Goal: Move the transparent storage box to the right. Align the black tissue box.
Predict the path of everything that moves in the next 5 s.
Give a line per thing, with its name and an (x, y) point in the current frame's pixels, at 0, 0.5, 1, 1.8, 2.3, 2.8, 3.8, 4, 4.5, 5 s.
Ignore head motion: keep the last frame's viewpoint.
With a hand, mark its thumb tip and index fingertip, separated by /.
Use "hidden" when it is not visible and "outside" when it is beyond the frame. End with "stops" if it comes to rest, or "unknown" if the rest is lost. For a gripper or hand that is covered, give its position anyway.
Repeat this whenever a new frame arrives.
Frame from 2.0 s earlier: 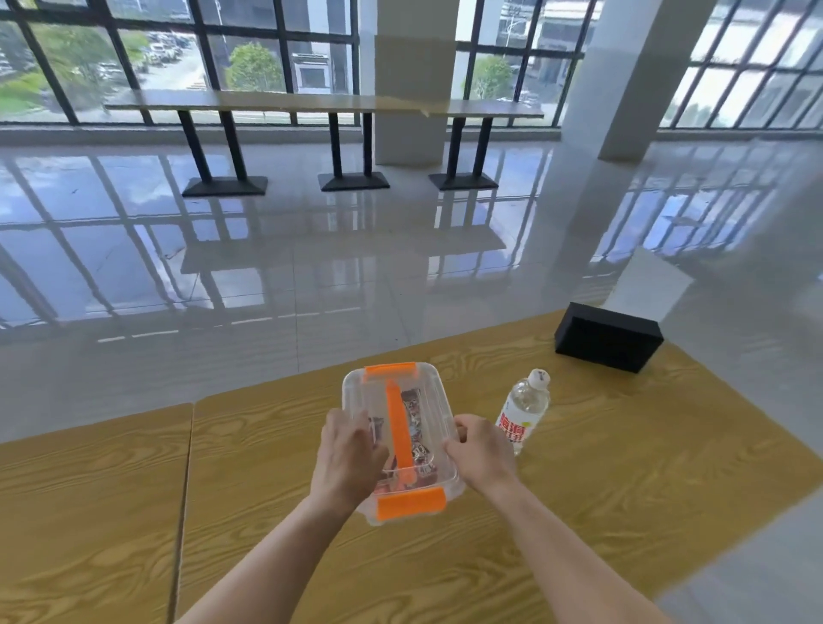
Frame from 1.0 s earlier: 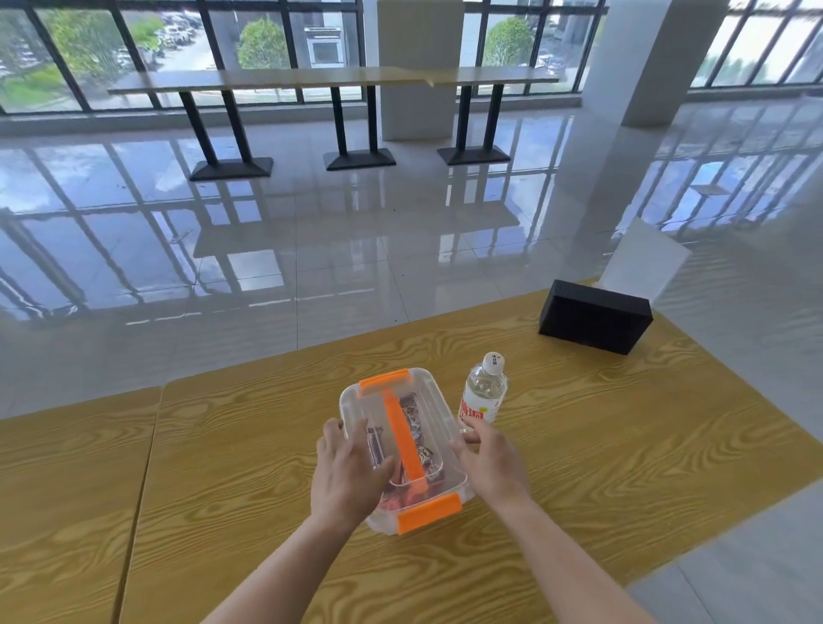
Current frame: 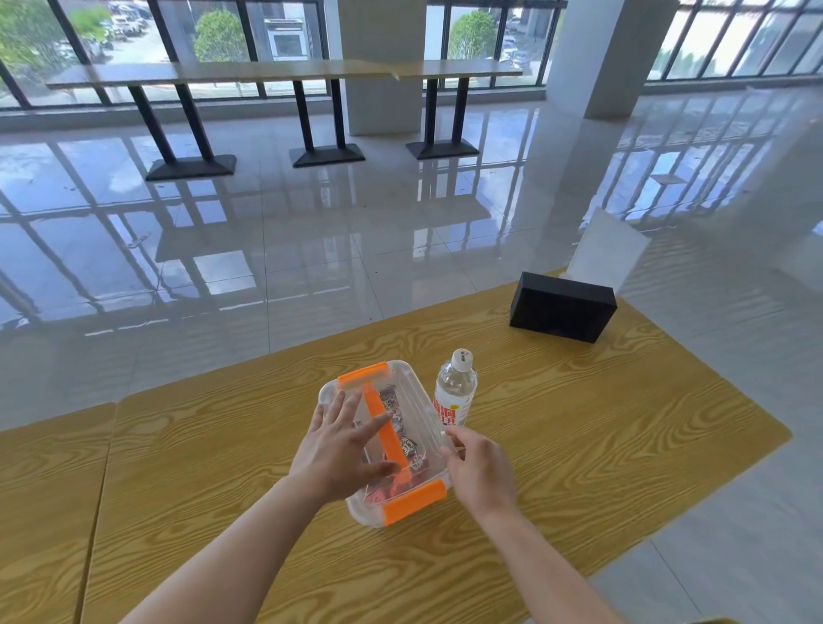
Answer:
transparent storage box with orange latches: (387, 441) (387, 438) (367, 413) stops
left hand: (401, 464)/(388, 404) (402, 459)/(389, 401) (391, 440)/(380, 382) (440, 478)/(423, 412) (549, 489)/(528, 414) (646, 438)/(614, 377) (592, 308)/(572, 277) (586, 291)/(564, 267) (561, 276)/(536, 259) (551, 268)/(526, 270)
right hand: (445, 446)/(445, 418) (446, 443)/(445, 418) (445, 433)/(452, 408) (480, 467)/(483, 434) (582, 464)/(585, 428) (683, 413)/(675, 385) (631, 293)/(628, 282) (622, 282)/(617, 273) (606, 283)/(605, 273) (602, 294)/(600, 291)

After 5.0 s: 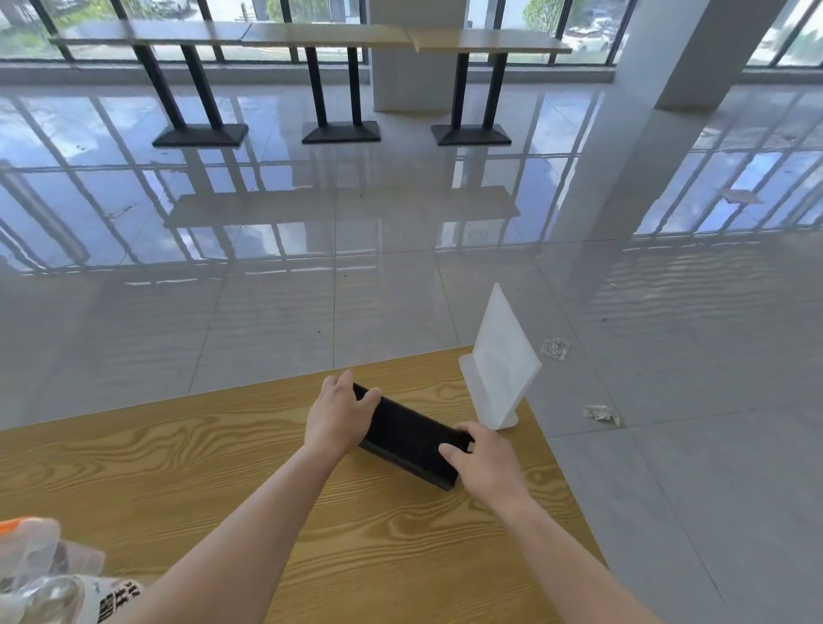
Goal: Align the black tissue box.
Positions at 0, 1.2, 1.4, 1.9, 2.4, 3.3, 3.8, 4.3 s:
black tissue box: (408, 436) (407, 483) (409, 479) (410, 469) (412, 456) (411, 426) (412, 423) (415, 420)
left hand: (375, 385)/(353, 373) (355, 499)/(346, 483) (360, 497)/(340, 472) (362, 487)/(341, 456) (367, 473)/(345, 444) (369, 437)/(357, 411) (369, 432)/(361, 407) (371, 426)/(360, 402)
right hand: (443, 440)/(454, 427) (463, 498)/(474, 462) (466, 490)/(473, 456) (466, 476)/(470, 447) (466, 459)/(470, 435) (464, 426)/(475, 404) stops

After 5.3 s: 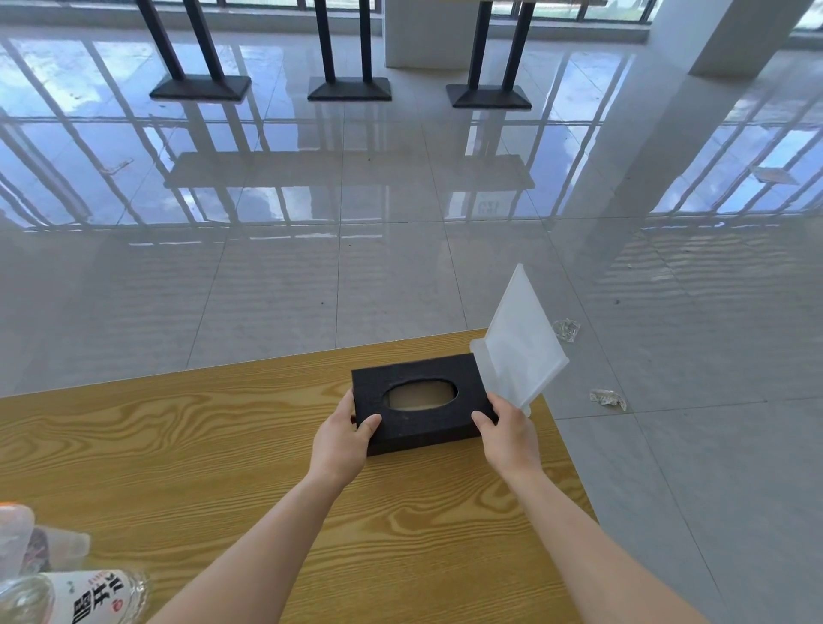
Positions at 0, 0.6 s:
left hand: (375, 413)/(364, 384) (393, 432)/(354, 388)
right hand: (475, 410)/(487, 390) (493, 434)/(497, 417)

